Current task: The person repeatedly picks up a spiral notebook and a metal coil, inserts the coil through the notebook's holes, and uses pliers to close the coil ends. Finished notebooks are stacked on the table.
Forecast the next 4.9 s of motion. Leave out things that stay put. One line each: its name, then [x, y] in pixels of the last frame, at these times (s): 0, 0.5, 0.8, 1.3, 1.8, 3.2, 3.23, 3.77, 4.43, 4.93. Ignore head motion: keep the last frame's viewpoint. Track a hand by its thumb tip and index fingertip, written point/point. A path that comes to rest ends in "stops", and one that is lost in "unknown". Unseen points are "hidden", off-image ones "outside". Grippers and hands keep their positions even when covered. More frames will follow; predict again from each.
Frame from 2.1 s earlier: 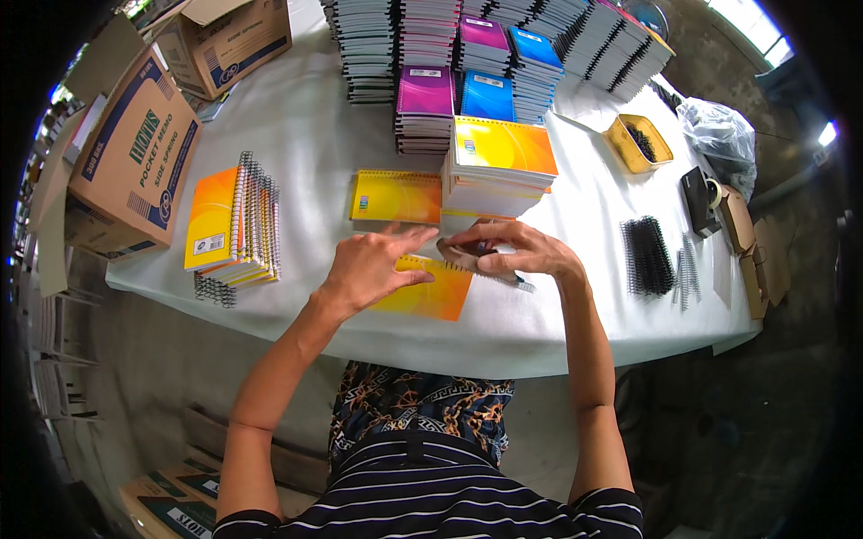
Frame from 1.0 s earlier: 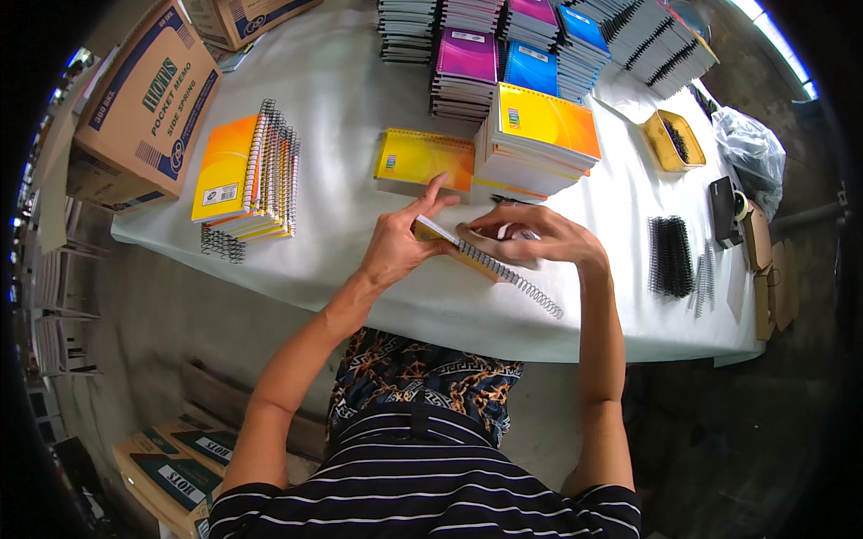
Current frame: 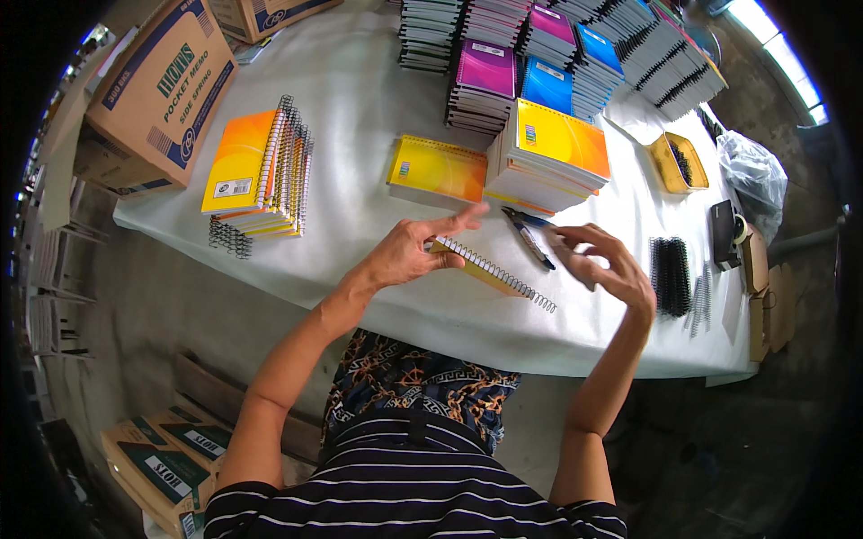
yellow-orange notebook: [476, 271] [465, 253] [439, 236] [442, 232] [302, 127] [241, 158] stops
yellow-orange notebook: [438, 170] [438, 170] [438, 170] [438, 170] [438, 170] [440, 159] [443, 159] [460, 261] [419, 248] [396, 256]
blue-handled pliers: [527, 232] [527, 232] [523, 234] [466, 300] [514, 238] [533, 246] stops
brown pad: [573, 256] [604, 263] stops
black metal coil: [496, 272] [472, 245] [461, 248] [465, 241] [323, 140] [208, 175] stops
left hand: [465, 266]/[476, 213] [448, 258]/[461, 222] [449, 281]/[453, 233] [450, 275]/[458, 226] [309, 188]/[294, 118] [228, 161]/[190, 121] [248, 176]/[216, 132] [442, 273]/[467, 233] [504, 290]/[513, 208] [489, 277]/[501, 236]
right hand: [567, 263]/[559, 235] [518, 253]/[513, 238] [526, 255]/[539, 234] [464, 314]/[469, 288] [520, 249]/[523, 231] [450, 193]/[443, 164] [450, 193]/[443, 163] [489, 267]/[492, 254] [478, 271]/[486, 240] [648, 246]/[664, 247]

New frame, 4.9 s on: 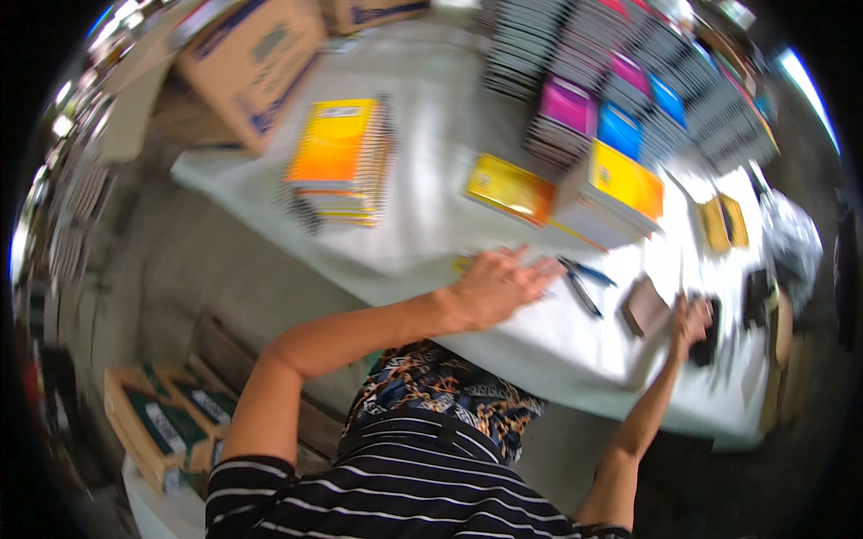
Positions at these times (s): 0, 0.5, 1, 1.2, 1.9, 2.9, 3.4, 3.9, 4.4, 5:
yellow-orange notebook: [467, 265] [524, 288] [522, 279] [516, 278] [516, 278] [519, 297] [519, 296] [509, 299] [508, 287] [522, 290]
brown pad: [645, 307] [645, 307] [645, 307] [645, 307] [645, 307] [627, 307] [578, 308] [557, 303] [555, 287] [549, 284]
black metal coil: hidden [691, 322] [577, 304] [564, 299] [567, 293] [574, 332] [576, 334] [570, 332] [551, 323] [561, 316]
left hand: [549, 302]/[567, 267] [535, 298]/[565, 261] [524, 290]/[566, 263] [524, 288]/[564, 261] [534, 287]/[563, 255] [520, 306]/[554, 264] [522, 300]/[546, 258] [516, 309]/[551, 255] [505, 295]/[528, 244] [515, 290]/[523, 204]
right hand: [691, 304]/[706, 307] [707, 304]/[709, 301] [564, 303]/[567, 290] [560, 313]/[562, 295] [561, 302]/[569, 290] [625, 319]/[612, 291] [589, 313]/[559, 287] [562, 306]/[545, 286] [560, 294]/[537, 273] [555, 282]/[534, 269]

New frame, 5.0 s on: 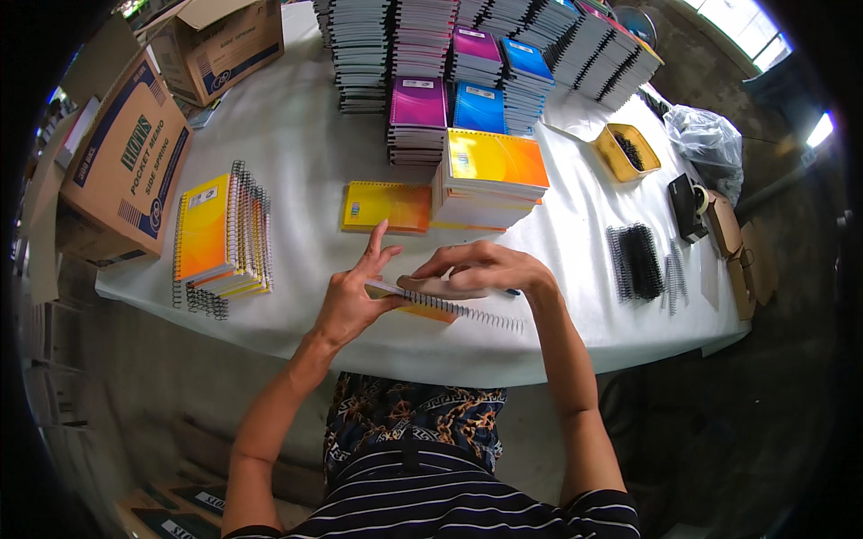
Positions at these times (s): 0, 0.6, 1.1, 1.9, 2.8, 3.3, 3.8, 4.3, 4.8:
yellow-orange notebook: [415, 303] [429, 304] [426, 304] [427, 294] [387, 269] [206, 218] [204, 215] [205, 223] [205, 223]
yellow-orange notebook: [387, 206] [387, 206] [387, 206] [387, 206] [387, 206] [387, 206] [391, 197] [402, 176] [385, 265]
blue-handled pliers: [512, 291] [512, 291] [512, 291] [484, 260] [422, 324] [473, 263] hidden hidden hidden
brown pad: [441, 286] [439, 277] [533, 255] [557, 262] stops
black metal coil: [465, 311] [449, 297] [436, 284] [431, 277] [400, 268] [229, 213] [222, 196] [231, 213] [231, 213]
left hand: [412, 304]/[387, 221] [407, 299]/[387, 228] [409, 312]/[415, 270] [412, 298]/[414, 265] [399, 288]/[391, 249] [242, 250]/[218, 206] [295, 252]/[257, 200] [438, 283]/[379, 212] [377, 265]/[385, 226]
right hand: [442, 284]/[422, 277] [440, 281]/[421, 270] [533, 273]/[530, 248] [494, 269]/[496, 242] [433, 311]/[423, 318] [475, 268]/[480, 240] [413, 220]/[405, 204] [424, 186]/[427, 165] [435, 285]/[430, 255]

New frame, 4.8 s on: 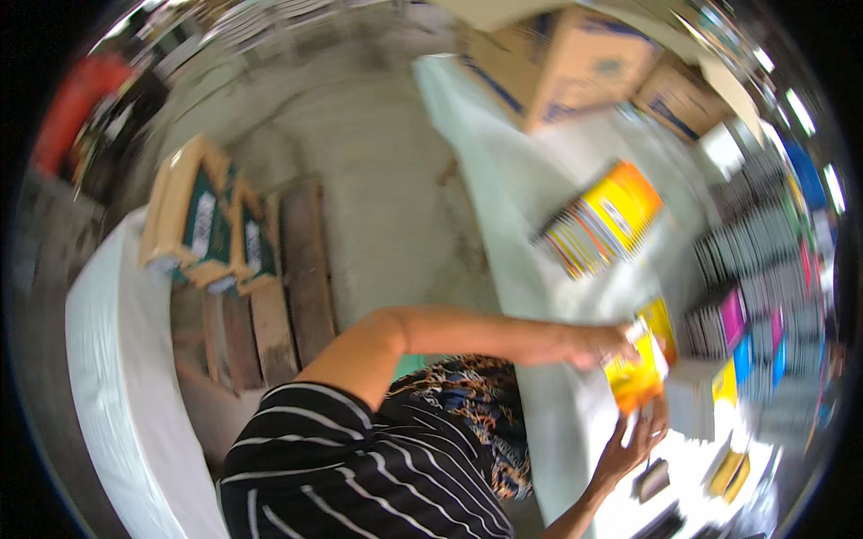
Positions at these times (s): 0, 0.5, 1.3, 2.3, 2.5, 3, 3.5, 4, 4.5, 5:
yellow-orange notebook: [632, 367] [626, 396] [623, 406] [621, 402] [625, 405] [622, 401] [622, 401] [622, 401] [614, 410] [607, 406]
brown pad: [653, 480] [653, 480] [653, 480] [653, 480] [653, 480] [653, 480] [653, 480] [653, 480] [655, 472] [632, 437]
black metal coil: hidden hidden [669, 512] [667, 461] [642, 439] [632, 436] [639, 432] [634, 427] [621, 450] [609, 459]
left hand: [640, 365]/[660, 352] [618, 391]/[659, 342] [620, 408]/[649, 414] [618, 412]/[645, 403] [623, 411]/[650, 406] [624, 408]/[650, 400] [621, 407]/[646, 401] [621, 411]/[643, 402] [604, 425]/[631, 420] [597, 408]/[636, 396]
right hand: [629, 409]/[654, 396] [626, 408]/[642, 405] [671, 493]/[678, 497] [664, 460]/[674, 451] [637, 436]/[646, 425] [629, 434]/[636, 425] [634, 429]/[642, 421] [632, 435]/[641, 431] [630, 478]/[654, 460] [634, 455]/[628, 427]

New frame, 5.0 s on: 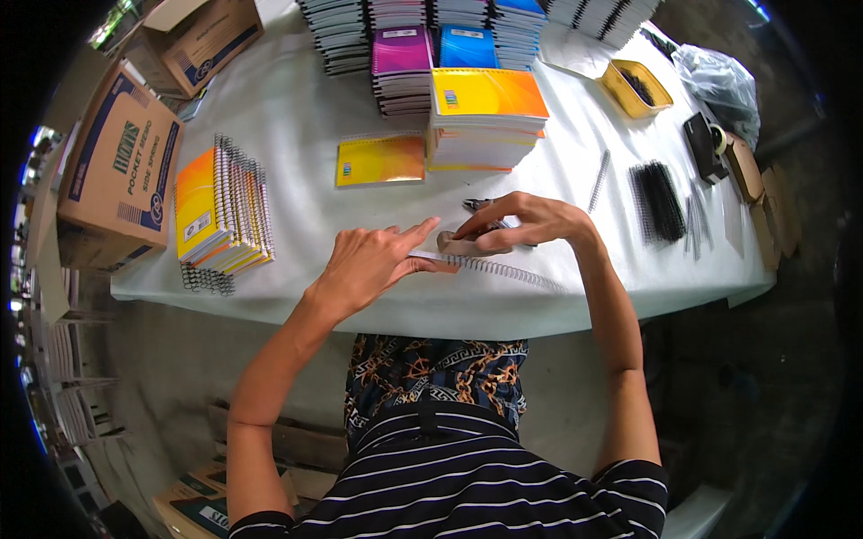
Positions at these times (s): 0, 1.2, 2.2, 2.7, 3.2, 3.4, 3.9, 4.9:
yellow-orange notebook: [421, 261] [425, 251] [428, 256] [410, 208] [413, 208] [418, 207] [278, 163] [209, 194]
blue-handled pliers: [485, 208] [485, 208] [485, 208] [485, 208] [431, 267] [430, 263] [451, 210] [490, 210]
brown pad: [472, 243] [460, 230] [424, 225] [585, 195] stops
black metal coil: [499, 269] [476, 248] [441, 247] [418, 213] [424, 205] [428, 206] [291, 170] [184, 215]
left hand: [423, 270]/[432, 215] [416, 255]/[397, 173] [404, 248]/[369, 180] [397, 251]/[396, 201] [413, 244]/[398, 194] [413, 244]/[402, 193] [286, 206]/[251, 150] [187, 200]/[173, 175]
right hand: [493, 251]/[467, 236] [474, 232]/[446, 228] [438, 227]/[426, 214] [517, 225]/[518, 195] [445, 288]/[433, 250] [437, 283]/[424, 247] [472, 222]/[463, 208] [345, 135]/[326, 116]

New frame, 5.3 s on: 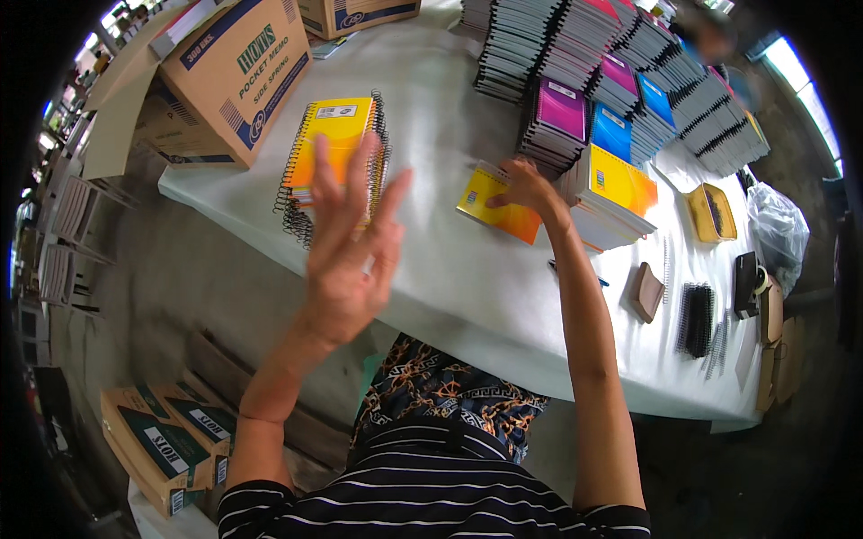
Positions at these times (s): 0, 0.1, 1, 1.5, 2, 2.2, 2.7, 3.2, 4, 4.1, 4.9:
yellow-orange notebook: [499, 203] [502, 202] [534, 289] [540, 301] [530, 293] [534, 296] [535, 294] [533, 291] [525, 289] [522, 288] [524, 309]
brown pad: [646, 291] [646, 291] [646, 291] [646, 291] [646, 291] [646, 291] [646, 291] [646, 291] [646, 291] [646, 291] [575, 314]
black metal coil: [665, 268] [665, 268] [665, 268] [677, 268] [621, 288] [602, 307] [596, 306] [594, 308] [587, 310] [571, 304] [602, 342]
left hand: [395, 224]/[406, 165] [429, 244]/[436, 180] [534, 304]/[549, 221] [536, 308]/[558, 270] [542, 307]/[555, 272] [544, 306]/[552, 273] [546, 308]/[554, 274] [548, 307]/[549, 273] [538, 301]/[544, 273] [538, 302]/[546, 273] [508, 307]/[549, 274]
right hand: [491, 203]/[501, 174] [491, 204]/[499, 175] [518, 292]/[530, 286] [664, 241]/[671, 241] [598, 278]/[598, 264] [560, 298]/[560, 287] [563, 300]/[562, 292] [563, 308]/[561, 290] [564, 306]/[569, 293] [565, 307]/[569, 297] [580, 319]/[561, 292]

